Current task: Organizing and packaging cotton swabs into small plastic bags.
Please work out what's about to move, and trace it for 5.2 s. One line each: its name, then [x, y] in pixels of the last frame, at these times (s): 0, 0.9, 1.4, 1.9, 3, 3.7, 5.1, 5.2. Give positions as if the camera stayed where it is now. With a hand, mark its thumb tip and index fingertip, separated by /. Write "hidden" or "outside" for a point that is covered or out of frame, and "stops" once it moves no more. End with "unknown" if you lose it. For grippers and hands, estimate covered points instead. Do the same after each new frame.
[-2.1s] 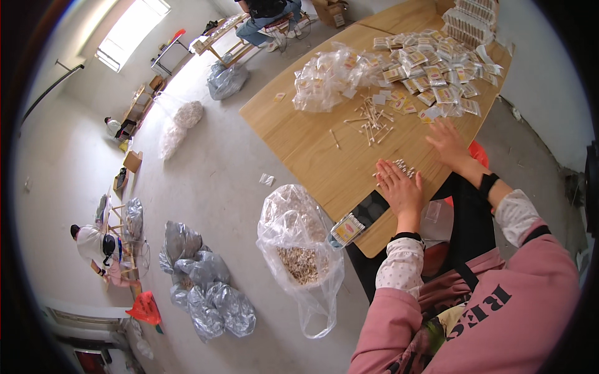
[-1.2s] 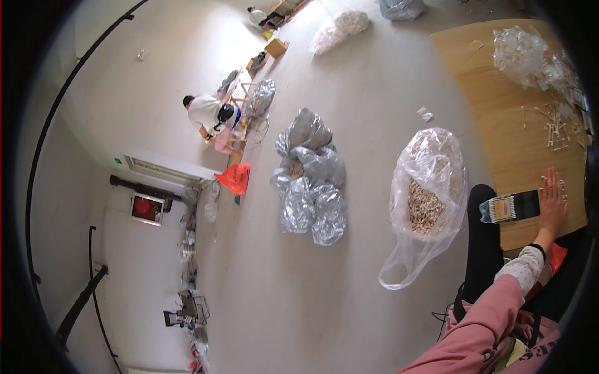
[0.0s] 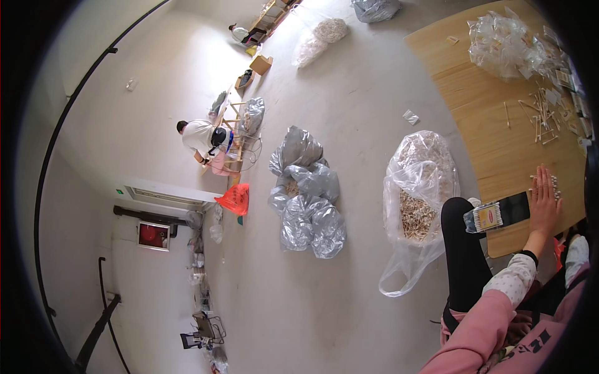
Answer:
row of wooden cotton swabs: [546, 187] [544, 189] [543, 195] [539, 192] [541, 197] [531, 202] stops
left hand: [560, 195]/[544, 165] [560, 199]/[544, 166] [562, 218]/[546, 176] [512, 183]/[497, 162] unknown
right hand: [572, 202]/[564, 178] [537, 256]/[532, 246] [535, 295]/[531, 290] [569, 174]/[560, 163] [566, 182]/[546, 165] [562, 186]/[561, 172] [561, 193]/[558, 183] [561, 194]/[558, 184]

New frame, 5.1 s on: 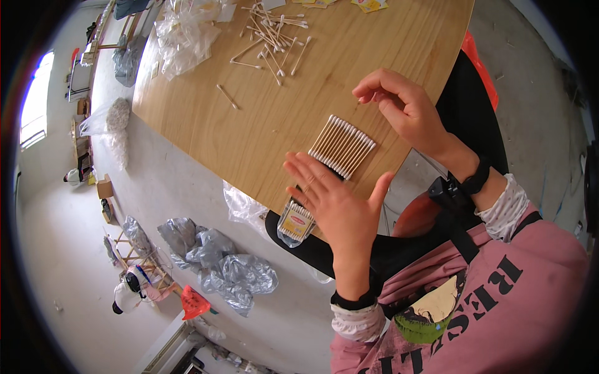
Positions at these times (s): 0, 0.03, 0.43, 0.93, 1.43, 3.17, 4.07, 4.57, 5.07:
left hand: [388, 174]/[299, 155] [388, 174]/[299, 155] [403, 152]/[320, 131] [394, 145]/[321, 129] [391, 138]/[319, 125] [395, 155]/[321, 136] unknown
right hand: [380, 96]/[361, 94] [380, 98]/[362, 96] [384, 118]/[379, 128] [373, 135]/[373, 133] [366, 136]/[367, 132] [384, 126]/[386, 135] [382, 126]/[384, 136] [378, 127]/[379, 134] [375, 125]/[371, 130]

